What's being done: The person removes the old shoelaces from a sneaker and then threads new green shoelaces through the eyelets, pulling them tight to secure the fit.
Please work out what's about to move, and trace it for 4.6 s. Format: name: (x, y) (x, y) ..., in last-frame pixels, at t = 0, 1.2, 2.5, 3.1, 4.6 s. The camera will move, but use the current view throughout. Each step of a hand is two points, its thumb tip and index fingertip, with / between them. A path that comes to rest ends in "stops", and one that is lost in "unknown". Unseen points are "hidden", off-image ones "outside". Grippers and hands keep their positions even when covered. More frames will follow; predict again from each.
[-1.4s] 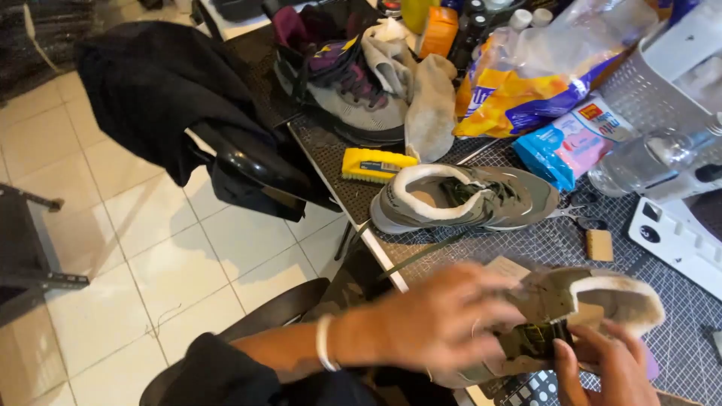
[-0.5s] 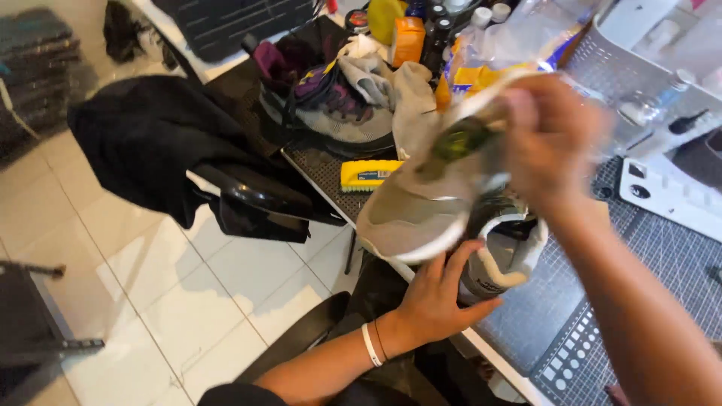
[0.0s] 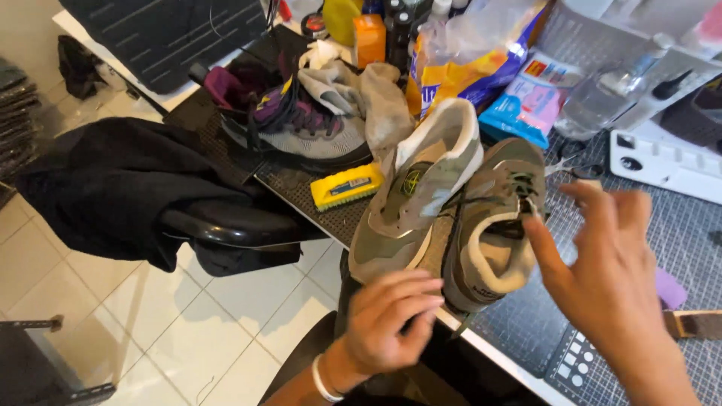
olive and tan sneaker: (496, 223) outside outside outside outside
green shoelace: (522, 192) outside outside outside outside
left hand: (438, 307)/(437, 284) outside outside outside outside
right hand: (525, 224)/(557, 191) outside outside outside outside

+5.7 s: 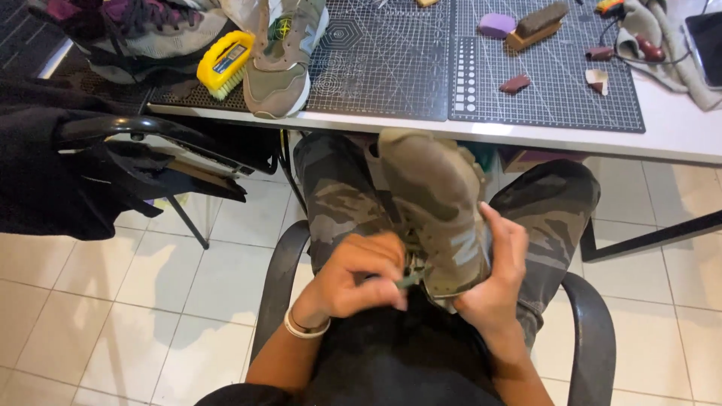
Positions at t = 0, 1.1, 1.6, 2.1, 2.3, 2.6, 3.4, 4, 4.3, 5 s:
olive and tan sneaker: (438, 217) (442, 259) (461, 211) (416, 232) (423, 228) (435, 218) (458, 207) (472, 218) (602, 211) (473, 219)
green shoelace: (413, 268) (354, 348) (429, 267) (385, 300) (400, 272) (385, 267) (406, 278) (414, 238) (400, 236) (453, 227)
left hand: (408, 288)/(400, 306) (287, 393)/(297, 371) (417, 254)/(432, 250) (416, 253)/(406, 257) (391, 285)/(372, 297) (319, 302)/(354, 310) (383, 269)/(393, 271) (387, 226)/(378, 246) (239, 212)/(246, 236) (427, 270)/(442, 237)
right hand: (444, 263)/(481, 204) (468, 273)/(526, 262) (469, 251)/(511, 207) (438, 265)/(447, 221) (444, 264)/(458, 221) (458, 252)/(471, 214) (475, 251)/(496, 217) (491, 256)/(516, 230) (565, 273)/(578, 248) (487, 269)/(498, 235)

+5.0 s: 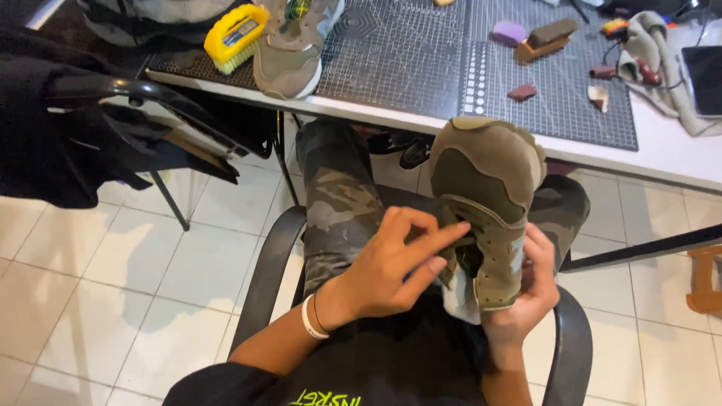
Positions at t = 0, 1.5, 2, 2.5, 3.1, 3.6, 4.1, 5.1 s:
olive and tan sneaker: (485, 214) (427, 229) (445, 234) (444, 219) (432, 222) (472, 217) (445, 219) (438, 217)
green shoelace: (465, 221) (428, 213) (334, 257) (343, 222) (409, 205) (281, 212) (413, 207) (406, 204)
left hand: (441, 260)/(460, 228) (427, 222)/(425, 207) (169, 266)/(225, 283) (50, 360)/(100, 367) (414, 217)/(403, 214) outside (419, 226)/(400, 212) (401, 213)/(387, 216)
right hand: (496, 264)/(509, 232) (452, 261)/(457, 227) (475, 261)/(479, 233) (477, 259)/(486, 222) (462, 267)/(462, 228) (509, 252)/(509, 224) (467, 255)/(471, 228) (458, 253)/(461, 223)

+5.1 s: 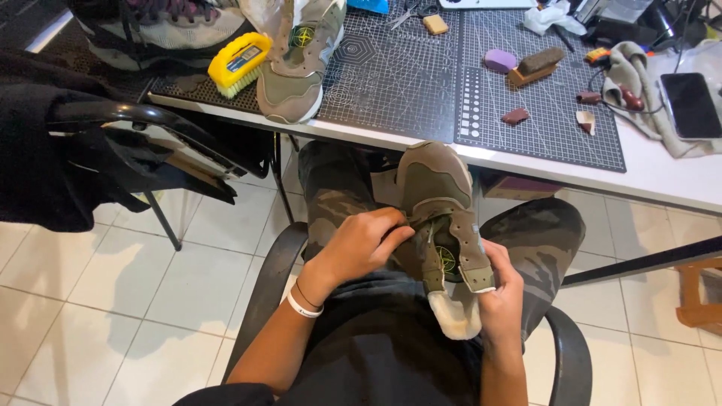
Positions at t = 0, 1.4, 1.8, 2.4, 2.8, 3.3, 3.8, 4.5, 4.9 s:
olive and tan sneaker: (443, 235) (486, 204) (464, 118) (464, 122) (464, 122) (464, 122) (464, 152) (461, 134) (465, 139)
green shoelace: (415, 223) (170, 197) (285, 236) (425, 282) (514, 266) (637, 254) hidden hidden hidden
left hand: (410, 233)/(396, 236) (200, 197)/(211, 215) (358, 247)/(387, 244) (423, 281)/(425, 289) (484, 299)/(487, 291) (482, 197)/(492, 196) (484, 79)/(489, 83) (488, 71)/(506, 65) (489, 83)/(507, 78)
right hand: (466, 271)/(467, 241) (477, 254)/(476, 240) (499, 112)/(497, 130) (406, 296)/(397, 265) (540, 245)/(520, 276) (670, 245)/(640, 276) (487, 115)/(491, 122) (456, 130)/(467, 139) (485, 143)/(497, 148)

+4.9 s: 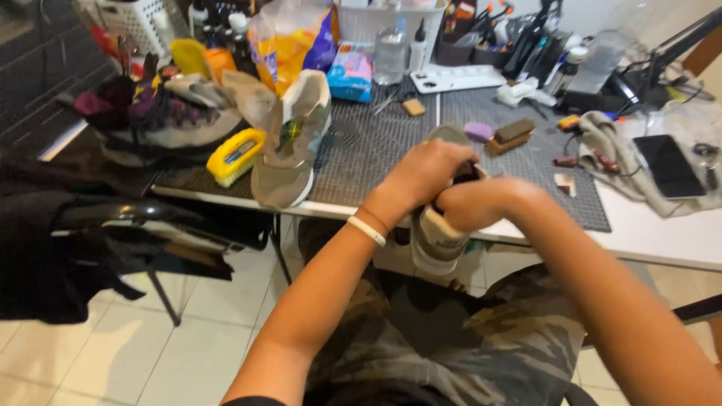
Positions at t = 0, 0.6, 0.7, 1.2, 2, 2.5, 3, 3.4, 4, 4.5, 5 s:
olive and tan sneaker: (443, 214) (448, 211) (447, 211) (448, 210) (402, 220) (393, 240) (417, 259) (398, 283) (400, 303) (398, 296) (396, 298)
left hand: (453, 169)/(470, 163) (447, 149)/(475, 148) (449, 151)/(477, 148) (454, 160)/(473, 151) (444, 289)/(441, 281) (432, 257)/(420, 231) (434, 272)/(396, 183) (399, 275)/(372, 214) (389, 318)/(382, 272) (385, 337)/(384, 308) (396, 308)/(394, 280)
right hand: (460, 222)/(472, 225) (451, 209)/(459, 210) (456, 198)/(465, 208) (438, 202)/(447, 207) (433, 293)/(446, 259) (383, 299)/(407, 257) (438, 272)/(426, 277) (501, 171)/(510, 196) (491, 242)/(504, 248) (440, 298)/(435, 297) (427, 289)/(427, 285)

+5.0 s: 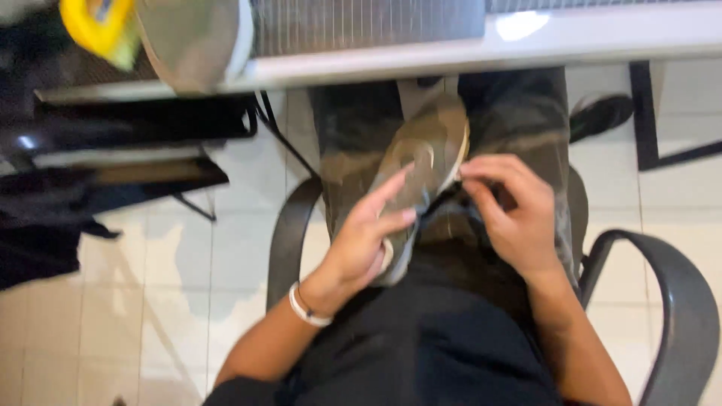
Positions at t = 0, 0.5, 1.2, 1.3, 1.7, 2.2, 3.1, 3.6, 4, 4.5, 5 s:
olive and tan sneaker: (420, 180) (420, 206) (411, 187) (405, 188) (393, 190) (399, 187) (396, 193) (400, 190) (414, 182) (437, 171) (431, 174)
small reddish-brown sandpaper scrap: hidden (482, 184) (445, 198) (436, 196) (436, 203) (430, 204) (429, 199) (430, 198) (434, 203) (476, 186) (470, 194)
left hand: (418, 208)/(412, 162) (415, 221)/(410, 174) (401, 213)/(413, 181) (400, 217)/(410, 183) (400, 223)/(410, 185) (408, 223)/(415, 184) (403, 228)/(409, 188) (408, 224)/(414, 185) (418, 219)/(428, 182) (440, 207)/(456, 176) (435, 214)/(452, 183)
right hand: (465, 174)/(464, 168) (492, 187)/(489, 179) (452, 195)/(447, 190) (443, 198)/(437, 189) (441, 197)/(432, 194) (440, 196)/(427, 193) (437, 199)/(423, 195) (440, 192)/(427, 191) (447, 197)/(435, 192) (477, 185)/(472, 182) (464, 184)/(458, 186)

